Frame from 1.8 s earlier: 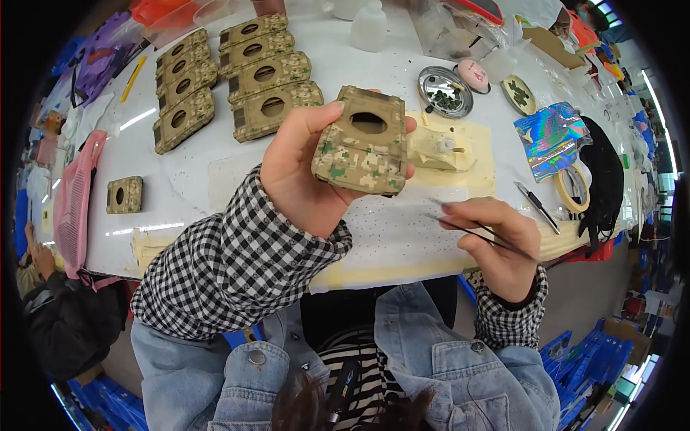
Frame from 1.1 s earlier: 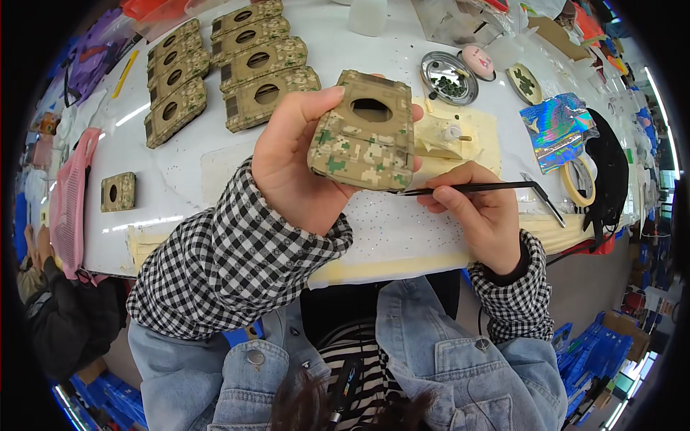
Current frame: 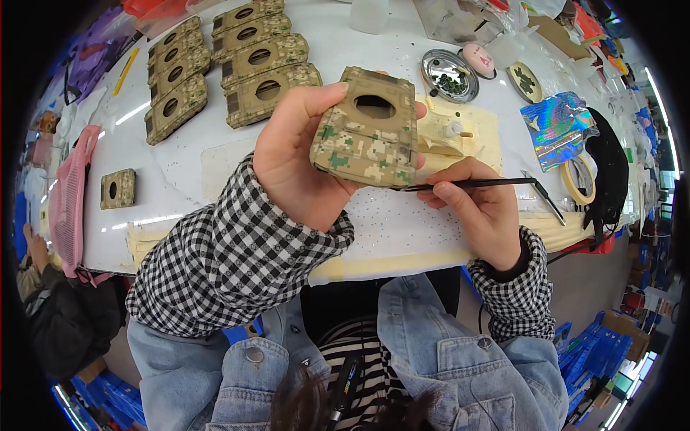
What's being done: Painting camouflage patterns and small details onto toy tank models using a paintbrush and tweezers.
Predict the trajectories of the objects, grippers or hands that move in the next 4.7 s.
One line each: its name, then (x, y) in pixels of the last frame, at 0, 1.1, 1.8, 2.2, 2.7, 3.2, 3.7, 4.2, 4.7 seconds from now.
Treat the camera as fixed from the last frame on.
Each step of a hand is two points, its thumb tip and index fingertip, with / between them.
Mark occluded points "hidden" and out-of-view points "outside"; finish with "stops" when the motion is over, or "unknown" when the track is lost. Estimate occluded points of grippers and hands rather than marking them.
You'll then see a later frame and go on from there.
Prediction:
black tweezers: (470, 183) hidden (475, 179) (472, 180) (489, 180) (550, 155) (539, 135) (530, 140) (531, 143)
left hand: (323, 73)/(399, 79) (325, 74)/(400, 80) (328, 80)/(403, 86) (327, 79)/(404, 87) (322, 77)/(397, 81) (338, 92)/(416, 104) stops

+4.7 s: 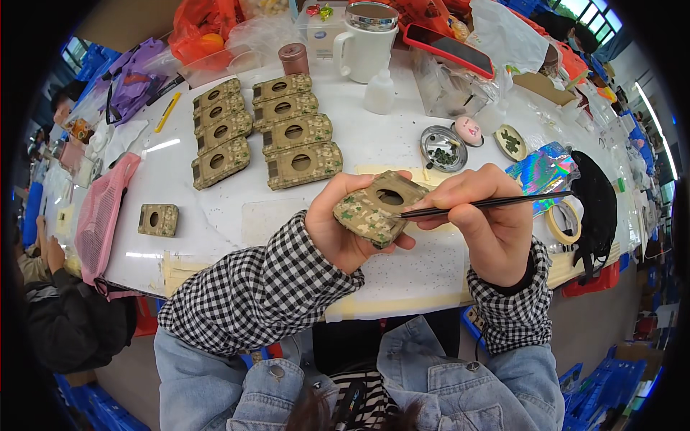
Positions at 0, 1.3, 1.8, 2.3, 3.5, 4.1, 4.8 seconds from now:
camouflage toy tank hull: (379, 208) hidden (379, 209) (383, 197) (185, 212) (161, 254) (164, 237)
black tweezers: (485, 204) (484, 205) (488, 195) (536, 181) (549, 167) (547, 170) (545, 173)
right hand: (448, 209)/(439, 205) (450, 212)/(439, 201) (482, 196)/(458, 181) (544, 177)/(522, 155) (546, 139)/(530, 133) unknown

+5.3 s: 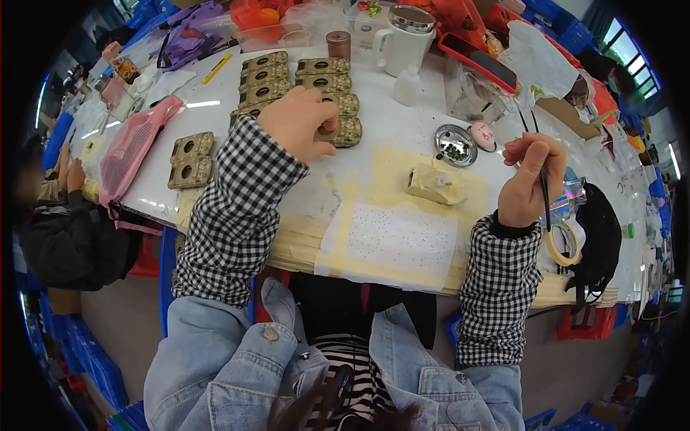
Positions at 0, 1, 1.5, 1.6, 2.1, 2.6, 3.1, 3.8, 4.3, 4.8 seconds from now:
camouflage toy tank hull: (332, 131) (358, 131) (389, 139) (396, 142) (400, 155) (398, 152) (410, 170) (412, 125) (394, 130) (387, 128)
black tweezers: (540, 172) (544, 177) (480, 184) (481, 189) (474, 200) (483, 198) (476, 191) (469, 177) (452, 189) (443, 187)
left hand: (323, 151)/(321, 130) (344, 161)/(339, 138) (379, 170)/(391, 102) (382, 172)/(400, 103) (389, 188)/(405, 119) (389, 189)/(409, 117) (388, 164)/(417, 165) (405, 183)/(414, 117) (395, 179)/(398, 126) (388, 179)/(392, 126)
right hand: (540, 142)/(528, 139) (554, 166)/(523, 145) (428, 183)/(459, 164) (428, 180)/(460, 165) (433, 183)/(450, 177) (433, 190)/(456, 179) (437, 178)/(454, 136) (443, 163)/(442, 136) (431, 180)/(425, 153) (426, 179)/(418, 150)

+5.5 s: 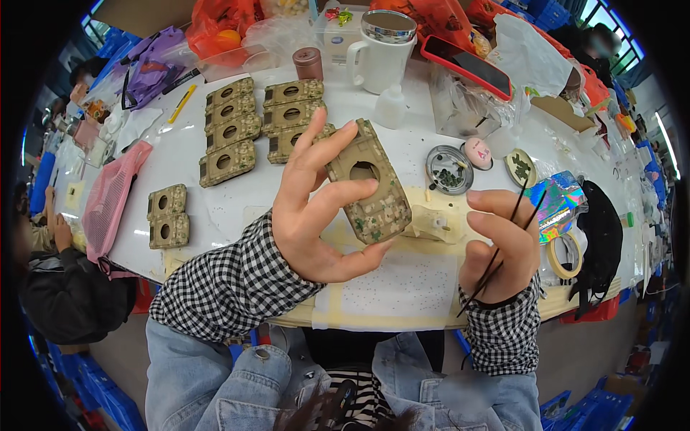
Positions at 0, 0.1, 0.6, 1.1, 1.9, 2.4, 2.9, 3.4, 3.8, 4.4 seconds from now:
black tweezers: (502, 250) (514, 234) (484, 251) (477, 249) (472, 255) (470, 258) (468, 258) (470, 257) (498, 257) (511, 261)
thin needle applicator with tan handle: (445, 226) (445, 226) (445, 226) (447, 225) (430, 244) (426, 243) (423, 243) (424, 243) (462, 234) (485, 228)
right hand: (457, 231)/(471, 207) (475, 217)/(485, 201) (458, 235)/(466, 215) (456, 231)/(463, 218) (437, 243)/(435, 231) (432, 244)/(433, 232) (430, 245)/(434, 233) (431, 245)/(432, 232) (469, 232)/(466, 225) (481, 228)/(492, 221)

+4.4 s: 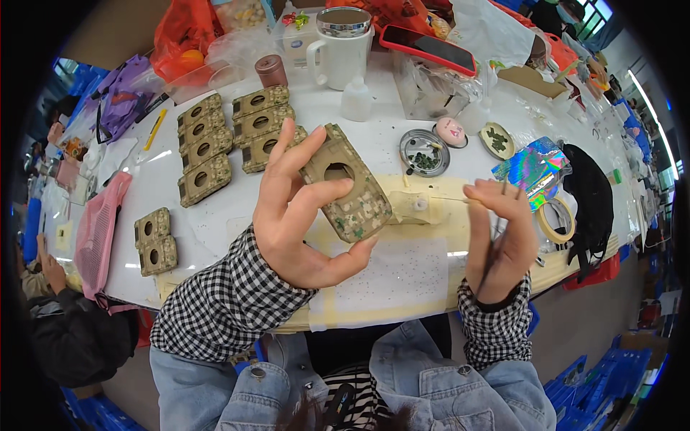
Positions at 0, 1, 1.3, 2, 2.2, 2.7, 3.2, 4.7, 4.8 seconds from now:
black tweezers: (499, 232) (453, 246) (453, 247) (456, 246) (486, 233) (472, 229) (468, 240) (453, 224) (455, 225)
thin needle applicator with tan handle: (464, 200) (410, 233) (409, 232) (414, 231) (453, 210) (440, 197) (434, 217) (429, 196) (429, 196)
right hand: (463, 204)/(472, 195) (410, 235)/(413, 220) (411, 235)/(414, 219) (417, 232)/(419, 217) (451, 213)/(452, 201) (452, 201)/(459, 195) (444, 216)/(435, 207) (439, 201)/(447, 192) (439, 201)/(448, 186)

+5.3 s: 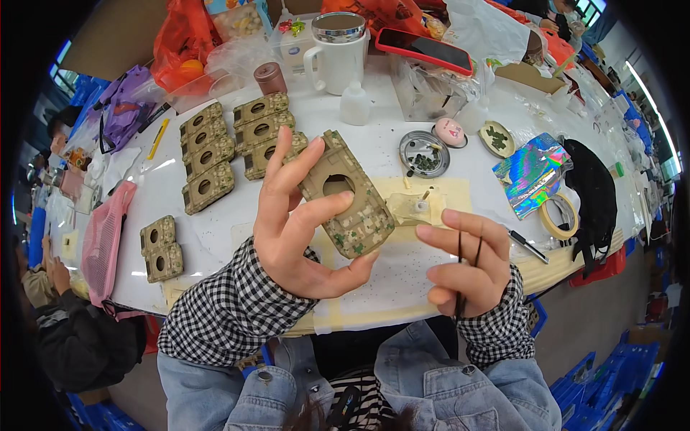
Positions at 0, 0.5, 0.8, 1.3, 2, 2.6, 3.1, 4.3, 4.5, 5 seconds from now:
camouflage toy tank hull: (345, 195) (350, 197) (353, 198) (355, 202) (347, 199) (352, 197) (353, 201) (370, 216) stops
black tweezers: (466, 269) (473, 263) (486, 248) (485, 247) (492, 245) (485, 249) (481, 249) (443, 255) stops
left hand: (360, 244)/(348, 195) (364, 247)/(355, 198) (365, 249)/(360, 197) (367, 253)/(361, 203) (363, 254)/(353, 202) (363, 253)/(360, 201) (364, 255)/(363, 203) (379, 270)/(377, 223) stops
right hand: (420, 292)/(439, 267) (428, 300)/(441, 266) (449, 275)/(455, 249) (452, 256)/(458, 244) (467, 258)/(465, 244) (459, 259)/(459, 246) (449, 258)/(454, 245) (402, 263)/(410, 219) stops

